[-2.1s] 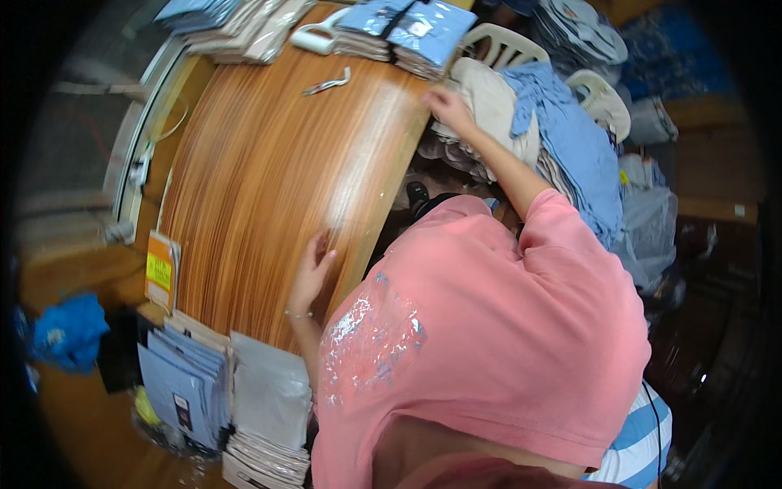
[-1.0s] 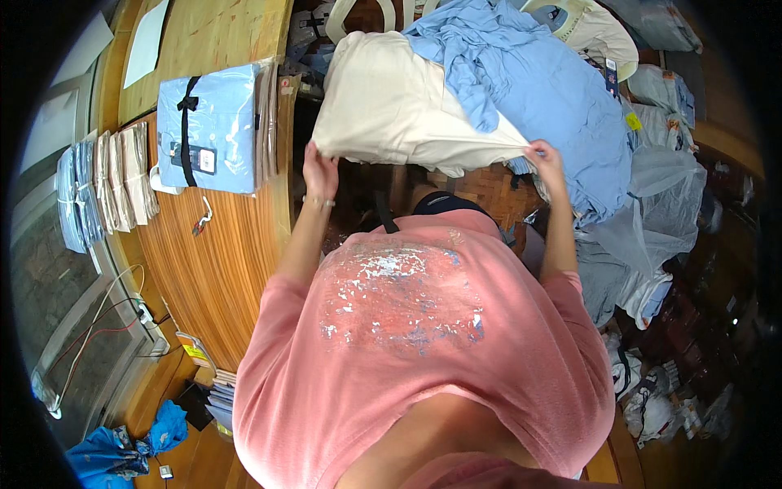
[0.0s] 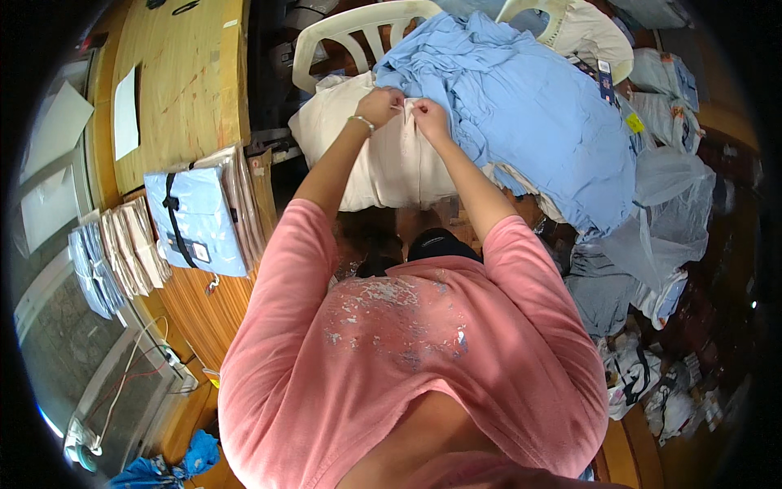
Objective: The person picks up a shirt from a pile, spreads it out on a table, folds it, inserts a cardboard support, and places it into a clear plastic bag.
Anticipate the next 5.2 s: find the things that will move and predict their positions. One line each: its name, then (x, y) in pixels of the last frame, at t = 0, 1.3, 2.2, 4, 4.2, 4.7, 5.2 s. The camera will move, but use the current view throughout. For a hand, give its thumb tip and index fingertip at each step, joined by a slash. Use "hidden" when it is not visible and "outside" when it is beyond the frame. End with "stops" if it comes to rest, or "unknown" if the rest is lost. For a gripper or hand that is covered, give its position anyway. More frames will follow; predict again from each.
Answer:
cream long-sleeved shirt: (381, 147) (347, 204) (374, 175) (435, 138) (417, 119) (330, 252) (238, 401)
left hand: (398, 112)/(401, 102) (272, 150)/(269, 137) (348, 231)/(345, 224) (56, 211)/(58, 155) (360, 176)/(352, 168) (215, 338)/(221, 321) (233, 470)/(229, 472)
right hand: (408, 110)/(412, 109) (322, 123)/(316, 111) (392, 219)/(392, 214) unknown

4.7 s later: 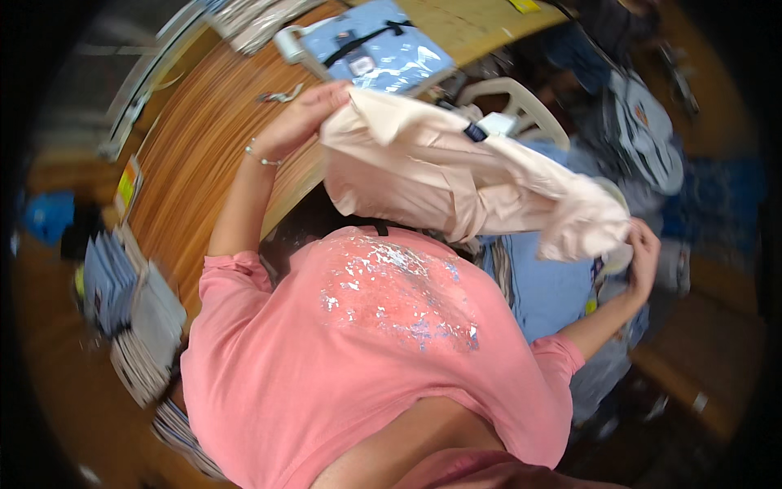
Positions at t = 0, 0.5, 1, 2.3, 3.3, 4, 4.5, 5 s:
cream long-sleeved shirt: (458, 171) (259, 142) (186, 204) (174, 78) (183, 180) (211, 175) (244, 189) (237, 182)
left hand: (346, 93)/(356, 97) (89, 220)/(85, 216) (81, 256)/(79, 250) (47, 159)/(48, 155) (191, 263)/(176, 275) (183, 280)/(190, 272) (186, 310)/(186, 311) (144, 231)/(144, 233)
right hand: (627, 226)/(622, 222) outside outside unknown

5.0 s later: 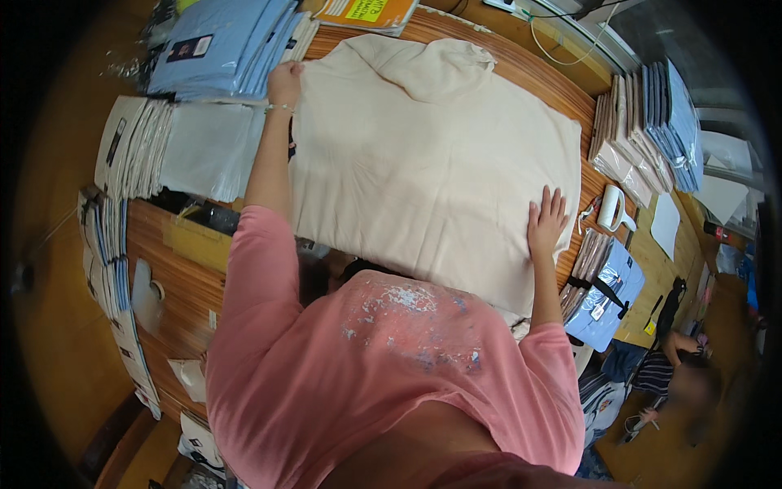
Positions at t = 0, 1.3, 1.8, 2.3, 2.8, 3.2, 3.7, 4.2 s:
cream long-sleeved shirt: (428, 165) (428, 165) (420, 144) stops
stack of packaged blue shirts: (220, 46) (220, 46) (220, 46) (206, 53) (218, 44) (215, 46) (199, 72) (199, 72)
left hand: (304, 67)/(300, 65) (268, 174)/(263, 169) (232, 193)/(214, 193) (209, 203)/(197, 207) (186, 180)/(165, 187) (172, 190)/(149, 200) (208, 165)/(175, 165) (276, 162)/(266, 151)
right hand: (531, 202)/(545, 186) (539, 200)/(559, 186) (318, 33)/(326, 38) (287, 25)/(283, 32) (282, 30)/(292, 39) (283, 32)/(287, 38) (200, 447)/(125, 418) outside

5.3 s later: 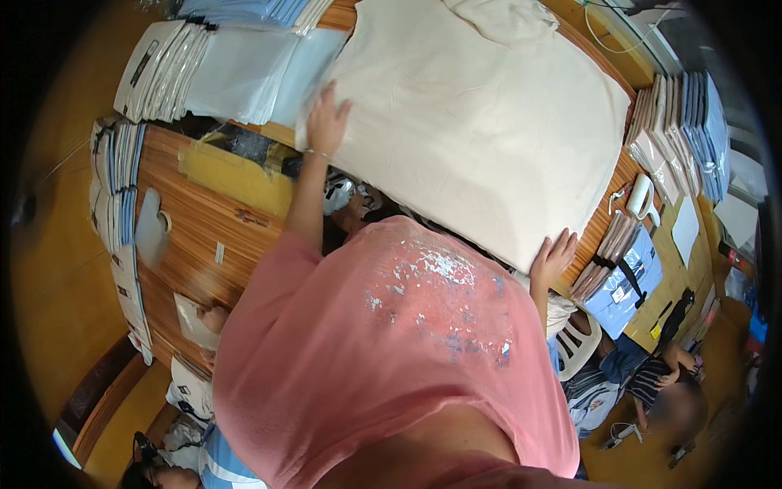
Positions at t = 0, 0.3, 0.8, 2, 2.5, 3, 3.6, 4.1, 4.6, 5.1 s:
grey cardboard sheet: hidden hidden hidden hidden hidden hidden hidden (340, 19) (417, 86) (397, 79)
stack of clear plastic bags: (254, 76) (254, 76) (255, 72) (251, 69) (237, 71) (245, 71) (227, 76) (229, 81) (251, 72) (250, 74)
left hand: (357, 102)/(337, 83) (385, 71)/(386, 57) (260, 52)/(257, 39) (286, 86)/(280, 66) (246, 85)/(236, 74) (266, 109)/(250, 104) (231, 103)/(225, 103) (347, 124)/(346, 107) (333, 79)/(333, 69) (372, 118)/(362, 90)
right hand: (547, 239)/(567, 230) (566, 207)/(586, 198) (585, 189)/(604, 182) (307, 99)/(300, 88) (306, 92)/(301, 85) (309, 89)/(303, 84) (279, 76)/(276, 64) (452, 10)/(451, 9) (475, 94)/(480, 85) (455, 89)/(474, 71)

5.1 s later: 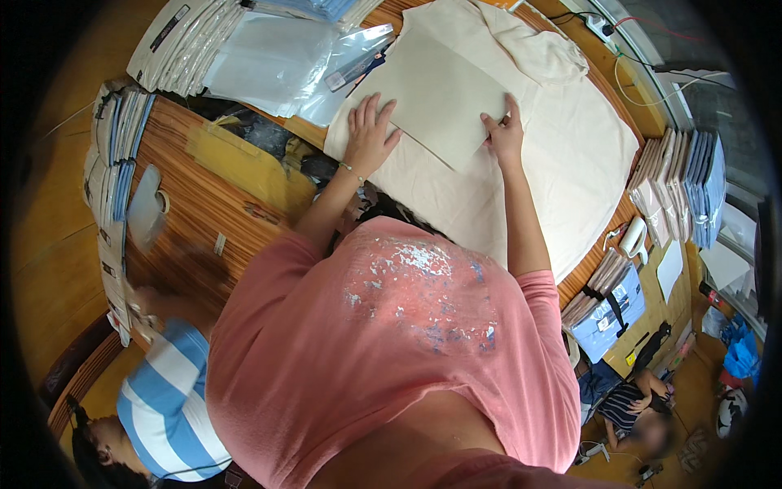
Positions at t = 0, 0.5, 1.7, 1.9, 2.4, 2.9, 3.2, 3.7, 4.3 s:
cream long-sleeved shirt: (489, 153) (489, 153) (489, 153) (489, 153) (489, 153) (489, 153) (495, 170) (538, 181) (525, 148)
grey cardboard sheet: (434, 98) (435, 96) (434, 95) (433, 94) (435, 92) (457, 91) stops
left hand: (398, 131)/(394, 101) (401, 132)/(398, 102) (346, 82)/(349, 74) (371, 107)/(374, 93) (398, 127)/(398, 102) (378, 189)/(390, 195) (374, 169)/(383, 174) (424, 115)/(411, 92) (485, 112)/(486, 103)
right hand: (482, 115)/(502, 99) (480, 119)/(498, 100) (480, 114)/(495, 98) (480, 115)/(495, 98) (480, 110)/(497, 93) (505, 310)/(507, 306) (519, 302)/(520, 298) (582, 284)/(581, 277) (605, 232)/(600, 226)

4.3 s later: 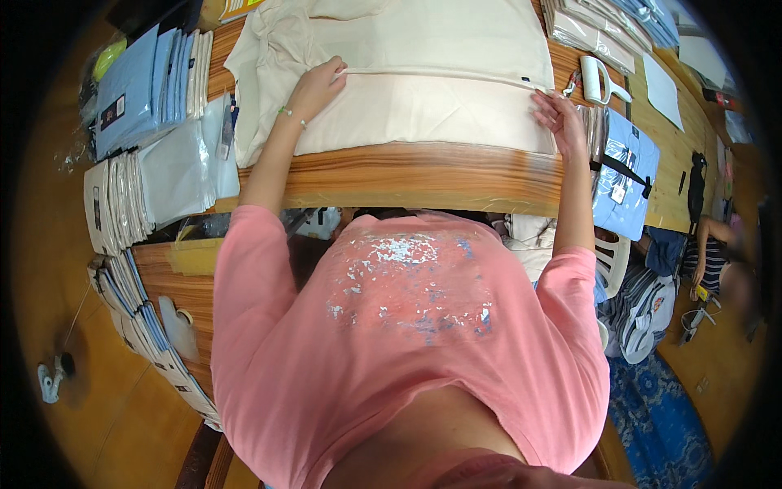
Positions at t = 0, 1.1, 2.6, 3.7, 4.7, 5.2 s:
cream long-sleeved shirt: (397, 79) (414, 65) (380, 91) (405, 101) (415, 90) (431, 121)
left hand: (346, 78)/(343, 70) (350, 58)/(348, 49) (292, 115)/(276, 97) (365, 100)/(344, 75) (294, 19)/(287, 20) (267, 168)/(266, 160)
right hand: (556, 95)/(548, 92) (499, 92)/(517, 73) outside (522, 89)/(517, 77) (547, 37)/(547, 31) (584, 170)/(580, 168)

